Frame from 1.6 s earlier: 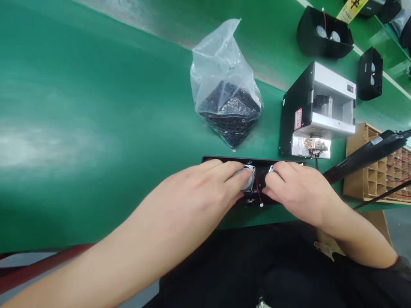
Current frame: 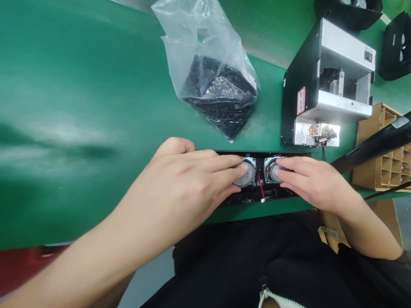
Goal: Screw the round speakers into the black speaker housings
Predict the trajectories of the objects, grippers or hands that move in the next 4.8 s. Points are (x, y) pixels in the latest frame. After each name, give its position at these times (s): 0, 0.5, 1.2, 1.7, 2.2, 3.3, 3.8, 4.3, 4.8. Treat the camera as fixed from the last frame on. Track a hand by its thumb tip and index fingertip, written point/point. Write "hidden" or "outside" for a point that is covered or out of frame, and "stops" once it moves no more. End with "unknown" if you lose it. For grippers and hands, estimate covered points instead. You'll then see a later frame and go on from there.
long black speaker housing: (257, 177) (257, 177) (257, 177) (257, 177) (257, 177) (251, 174) (246, 171) stops
round silver speaker with red wire: (245, 173) (245, 172) (245, 172) (244, 172) (244, 172) (244, 162) hidden hidden hidden
black electric screwdriver: (374, 145) (374, 145) (374, 145) (374, 145) (374, 145) (374, 145) (382, 139) (393, 153) outside
left hand: (235, 178)/(244, 175) (237, 178)/(245, 174) (239, 182)/(244, 174) (238, 181)/(243, 173) (239, 182)/(244, 173) (264, 183)/(273, 176) (270, 172)/(277, 163) (271, 175)/(276, 162) (267, 175)/(274, 163)
right hand: (282, 180)/(273, 176) (281, 181)/(278, 179) (280, 179)/(278, 176) (281, 178)/(278, 176) (280, 180)/(278, 178) (368, 176)/(398, 157) (382, 157)/(357, 120) (397, 175)/(370, 131) outside

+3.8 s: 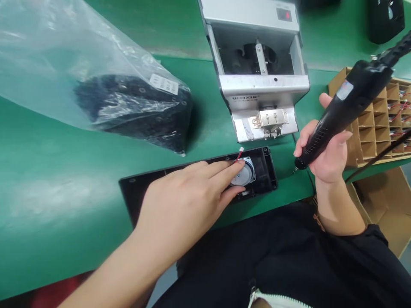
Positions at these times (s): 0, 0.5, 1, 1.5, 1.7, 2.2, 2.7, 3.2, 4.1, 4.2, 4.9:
long black speaker housing: (200, 184) (202, 183) (202, 182) (203, 187) (199, 188) (204, 187) (209, 188) stops
black electric screwdriver: (342, 111) (355, 126) (377, 126) hidden hidden hidden hidden hidden hidden hidden hidden
left hand: (232, 177)/(242, 165) (233, 180)/(242, 164) (232, 180)/(242, 165) (235, 179)/(245, 164) (230, 180)/(241, 167) (240, 199)/(247, 181) (246, 196)/(249, 182) (240, 196)/(244, 181) (244, 196)/(248, 183) (243, 196)/(248, 183) (244, 195)/(245, 180)
right hand: (342, 134)/(320, 95) (361, 152)/(334, 104) outside/(360, 93) unknown

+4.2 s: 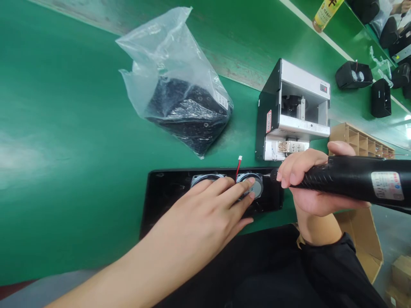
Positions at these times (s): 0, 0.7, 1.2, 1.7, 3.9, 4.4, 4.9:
long black speaker housing: (215, 197) (215, 196) (220, 191) (218, 193) (216, 191) stops
black electric screwdriver: (349, 177) (350, 185) (327, 177) hidden (331, 210) (329, 209) (327, 221)
left hand: (247, 210)/(253, 199) (248, 210)/(251, 195) (249, 203)/(251, 190) (251, 206)/(251, 192) (249, 193)/(255, 187) (248, 194)/(253, 187) (247, 195)/(253, 185)
right hand: (383, 213)/(331, 149) (372, 233)/(325, 161) (336, 211)/(286, 155) unknown

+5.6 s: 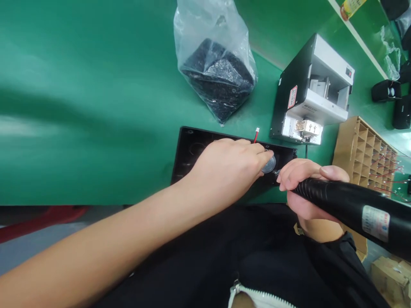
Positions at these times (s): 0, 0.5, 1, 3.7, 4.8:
long black speaker housing: (235, 161) (231, 159) (237, 163) (265, 168) (263, 168)
round silver speaker with red wire: hidden (228, 149) (231, 155) (255, 157) (256, 163)
round silver speaker with red wire: (269, 163) (281, 171) stops
black electric screwdriver: (348, 205) (397, 120) (401, 122) (370, 188) (343, 153)
left hand: (261, 165)/(266, 161) (237, 179)/(247, 171) (217, 187)/(246, 188) (271, 175)/(272, 177) (261, 176)/(262, 172)
right hand: (328, 244)/(327, 184) outside/(409, 87) outside/(392, 92) outside (382, 183)/(348, 119)

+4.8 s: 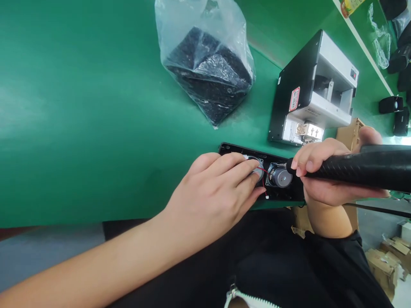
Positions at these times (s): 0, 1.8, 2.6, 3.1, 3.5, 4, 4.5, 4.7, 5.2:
black electric screwdriver: (356, 169) hidden (377, 220) (351, 207) (344, 210) (343, 210) (354, 261) (355, 263) (382, 251)
left hand: (261, 183)/(261, 179) (250, 193)/(255, 178) (251, 191)/(258, 176) (253, 193)/(258, 178) stops

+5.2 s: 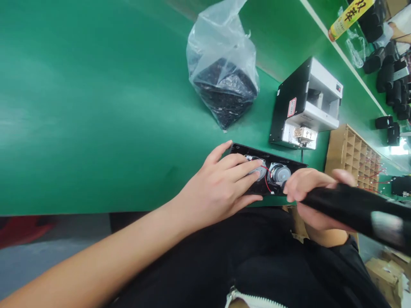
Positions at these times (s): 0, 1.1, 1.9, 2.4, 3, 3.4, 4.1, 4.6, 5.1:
round silver speaker with red wire: (258, 169) (265, 169) (265, 168) (265, 170) (266, 169) (264, 170) stops
black electric screwdriver: (356, 210) (377, 124) (372, 146) (358, 140) (357, 136) (358, 131) (360, 134) (355, 136) (355, 135)
left hand: (258, 189)/(261, 175) (262, 171)/(256, 172) (264, 171)/(261, 173) (266, 171)/(259, 174) (268, 169)/(259, 173) (262, 169)/(259, 171) (258, 169)/(259, 171) stops
right hand: (326, 234)/(349, 176) (397, 148)/(390, 92) outside/(379, 120) (367, 157)/(334, 122) (372, 157)/(323, 121) (374, 146)/(330, 116) (376, 146)/(330, 118) (365, 155)/(324, 120) (364, 153)/(323, 119)

